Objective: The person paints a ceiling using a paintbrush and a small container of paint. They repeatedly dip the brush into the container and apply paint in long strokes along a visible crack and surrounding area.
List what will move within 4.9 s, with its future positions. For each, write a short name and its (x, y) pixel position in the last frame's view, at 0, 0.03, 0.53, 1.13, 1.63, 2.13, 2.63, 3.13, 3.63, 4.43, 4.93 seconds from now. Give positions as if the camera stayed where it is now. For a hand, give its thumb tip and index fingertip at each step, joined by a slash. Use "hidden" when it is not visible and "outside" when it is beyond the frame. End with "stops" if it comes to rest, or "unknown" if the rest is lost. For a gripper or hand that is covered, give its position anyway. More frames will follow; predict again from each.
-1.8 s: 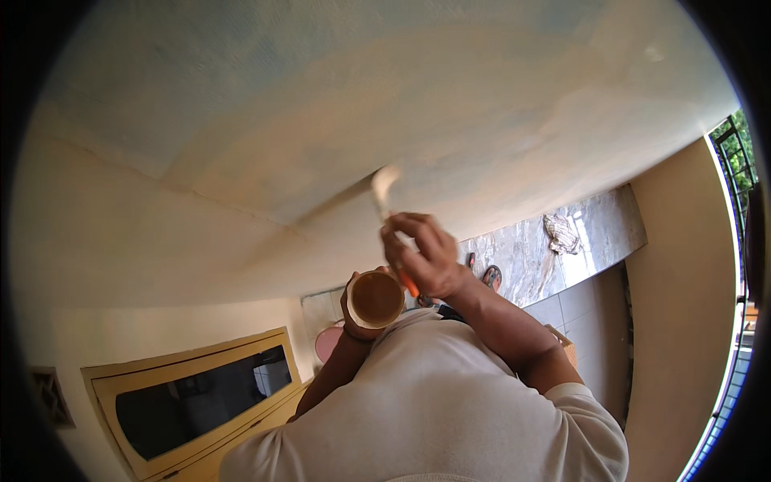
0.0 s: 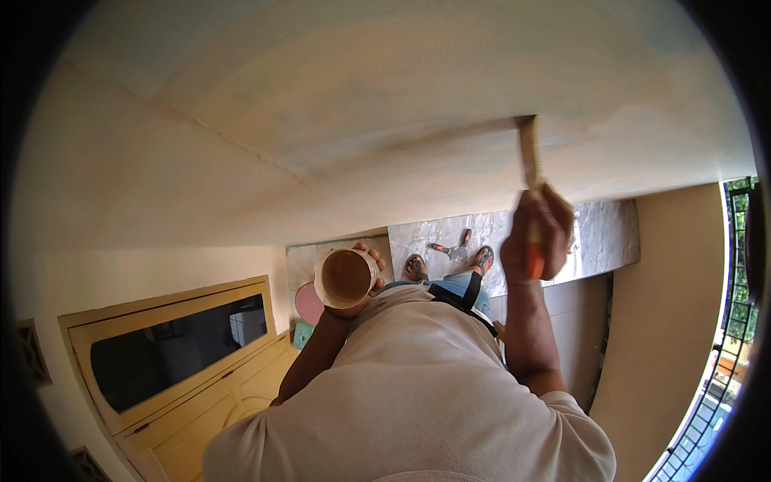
wooden paintbrush with orange tip: (534, 193) (505, 192) (566, 182) (574, 176) (421, 148) (327, 220) (308, 211) (434, 171) (650, 158) (580, 125) (711, 165)
small plastic paint cup: (346, 278) (345, 277) (344, 280) (344, 275) (345, 272) (348, 271) (345, 271) (338, 269) (333, 274) (338, 257) (340, 264)
left hand: (332, 254)/(362, 246) (331, 254)/(362, 246) (325, 259)/(354, 249) (324, 251)/(352, 245) (326, 246)/(355, 240) (353, 247)/(370, 236) (321, 249)/(347, 241) (315, 250)/(341, 240) (310, 252)/(337, 242) (319, 230)/(349, 227) (325, 236)/(355, 234)
right hand: (520, 195)/(531, 193) (491, 193)/(499, 193) (546, 185)/(555, 181) (554, 183)/(563, 178) (414, 174)/(424, 161) (337, 228)/(324, 222) (316, 224)/(292, 218) (432, 199)/(449, 181) (652, 175)/(648, 168) (563, 131)/(582, 130) (697, 155)/(703, 160)

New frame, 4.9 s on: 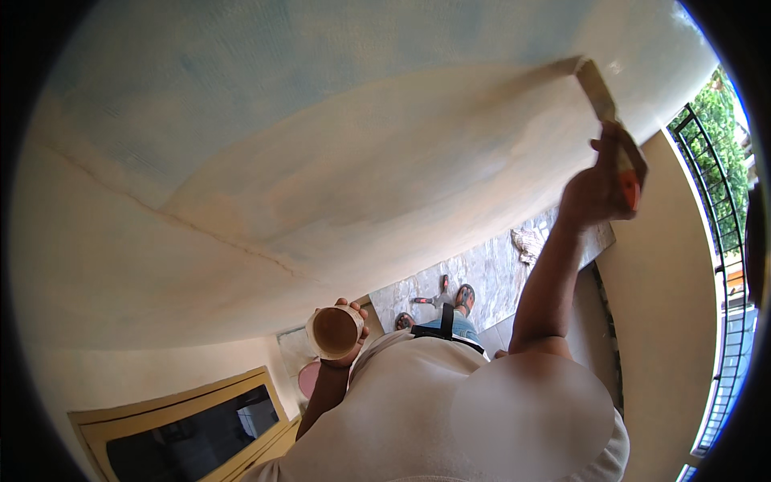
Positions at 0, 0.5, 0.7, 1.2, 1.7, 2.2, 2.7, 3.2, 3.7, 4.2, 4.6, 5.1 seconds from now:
wooden paintbrush with orange tip: (612, 127) (615, 114) (526, 132) (542, 176) (525, 179) (384, 249) (370, 267) (430, 230) (498, 212) (471, 220) (365, 283) (417, 245)
small plastic paint cup: (335, 331) (335, 330) (337, 328) (321, 332) (321, 335) (327, 342) (324, 339) (325, 339) (320, 340) (312, 341) (306, 336) (303, 338)
left hand: (316, 310)/(341, 302) (317, 310)/(343, 298) (319, 306)/(346, 298) (304, 309)/(331, 303) (304, 309)/(331, 304) (310, 314)/(337, 308) (310, 307)/(339, 304) (311, 308)/(340, 306) (306, 310)/(334, 306) (302, 311)/(331, 306) (299, 305)/(330, 301) (297, 306)/(328, 303)
right hand: (597, 126)/(604, 127) (609, 114)/(614, 114) (514, 140)/(530, 141) (527, 179)/(534, 175) (512, 191)/(516, 188) (387, 262)/(390, 259) (379, 271)/(383, 269) (425, 238)/(430, 236) (477, 220)/(481, 217) (460, 228)/(465, 225) (367, 289)/(370, 285) (409, 253)/(414, 250)

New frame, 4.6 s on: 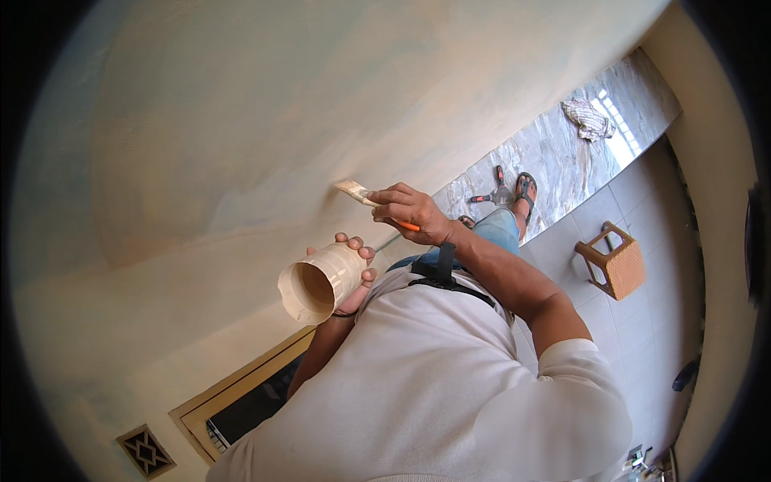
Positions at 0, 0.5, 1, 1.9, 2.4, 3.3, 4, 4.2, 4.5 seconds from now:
wooden paintbrush with orange tip: (377, 206) (428, 145) (488, 86) (429, 146) (321, 242) (327, 246) (335, 245) (338, 246) (347, 249)
small plastic paint cup: (322, 283) (320, 285) (327, 285) (362, 251) (375, 235) stops
left hand: (310, 251)/(339, 239) (308, 253)/(337, 241) (313, 255)/(340, 241) (334, 248)/(358, 225) (337, 230)/(360, 212) (341, 234)/(362, 214) stops
right hand: (383, 212)/(383, 207) (422, 157)/(426, 152) (463, 105)/(473, 99) (475, 131)/(462, 122) (336, 239)/(319, 221) (340, 242)/(325, 229) (352, 253)/(336, 236) (352, 253)/(339, 237) (360, 255)/(347, 241)

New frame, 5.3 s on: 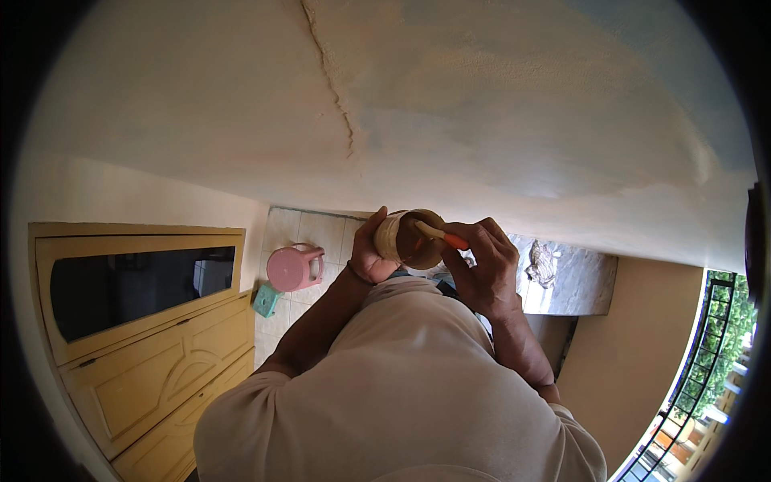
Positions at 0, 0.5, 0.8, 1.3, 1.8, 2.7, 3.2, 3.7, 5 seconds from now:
wooden paintbrush with orange tip: (434, 234) (428, 240) (462, 223) (468, 231) (475, 236) (484, 243) (476, 249) (469, 215) (391, 180)
small plastic paint cup: (411, 239) (411, 240) (413, 231) (414, 235) (422, 242) (426, 251) (428, 244) (423, 222) (356, 254)
left hand: (383, 206)/(419, 212) (383, 207)/(415, 212) (380, 204)/(416, 207) (380, 206)/(410, 208) (381, 216)/(408, 213) (378, 239)/(406, 228) (388, 222)/(420, 215) (386, 195)/(419, 196) (332, 236)/(359, 230)
right hand: (443, 245)/(447, 229) (434, 247)/(435, 231) (498, 221)/(497, 213) (504, 234)/(509, 230) (495, 245)/(492, 236) (501, 241)/(491, 238) (490, 260)/(489, 246) (481, 232)/(471, 213) (411, 202)/(405, 180)

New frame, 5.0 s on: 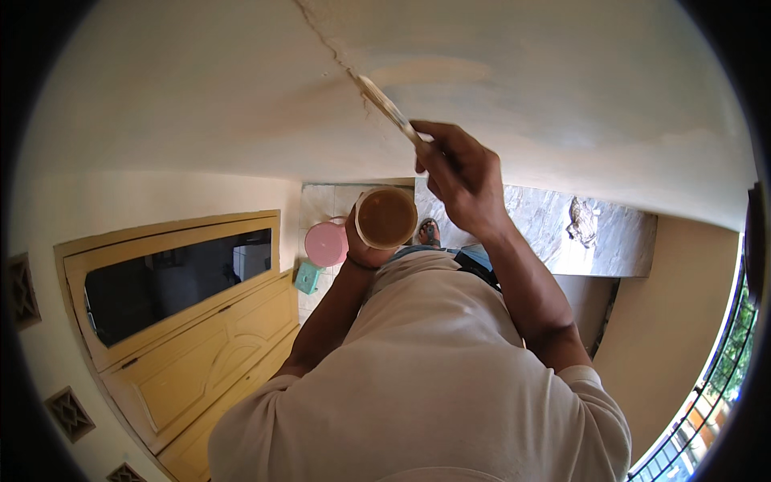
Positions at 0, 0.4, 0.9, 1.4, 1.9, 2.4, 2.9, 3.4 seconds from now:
wooden paintbrush with orange tip: (410, 131) (415, 133) (406, 150) (417, 151) (414, 151) (424, 164) (481, 177) (574, 188)
small plastic paint cup: (387, 217) (387, 217) (380, 217) (370, 220) (367, 225) (364, 226) (360, 228) (356, 225)
right hand: (435, 153)/(425, 130) (437, 146)/(426, 132) (420, 164)/(417, 143) (432, 165)/(427, 149) (428, 161)/(424, 150) (438, 177)/(434, 165) (485, 189)/(482, 180) (565, 189)/(567, 184)

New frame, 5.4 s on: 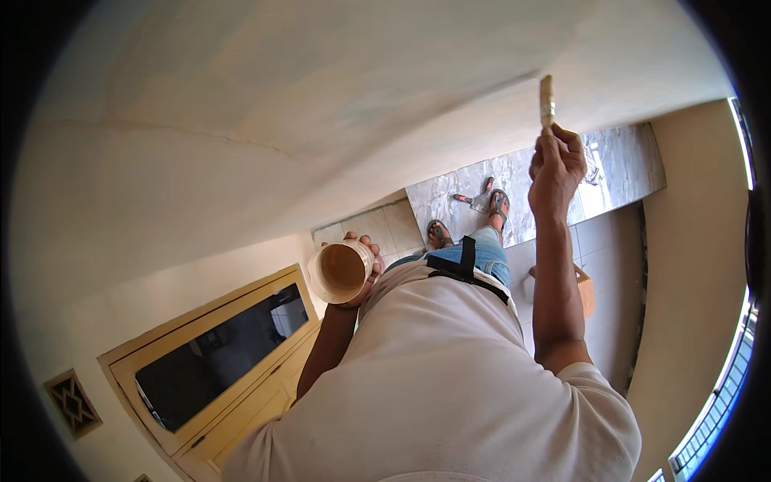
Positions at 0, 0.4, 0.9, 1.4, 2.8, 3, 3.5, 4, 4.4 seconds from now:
wooden paintbrush with orange tip: (548, 124) (358, 180) (363, 183) (466, 148) (326, 200) (493, 101) (368, 173) (480, 113) (586, 111)
small plastic paint cup: (341, 270) (339, 269) (341, 268) (343, 271) (333, 270) (326, 271) (325, 264) stops
left hand: (323, 246)/(351, 236) (321, 247)/(347, 237) (322, 246)/(347, 236) (322, 249)/(347, 237) (313, 239)/(342, 231) (308, 240)/(338, 235) (311, 232)/(343, 227) stops
right hand: (530, 130)/(526, 123) (365, 183)/(363, 176) (374, 185)/(375, 178) (471, 161)/(467, 157) (345, 196)/(352, 190) (507, 110)/(501, 106) (402, 173)/(404, 167) (477, 129)/(480, 130) (581, 115)/(578, 114)

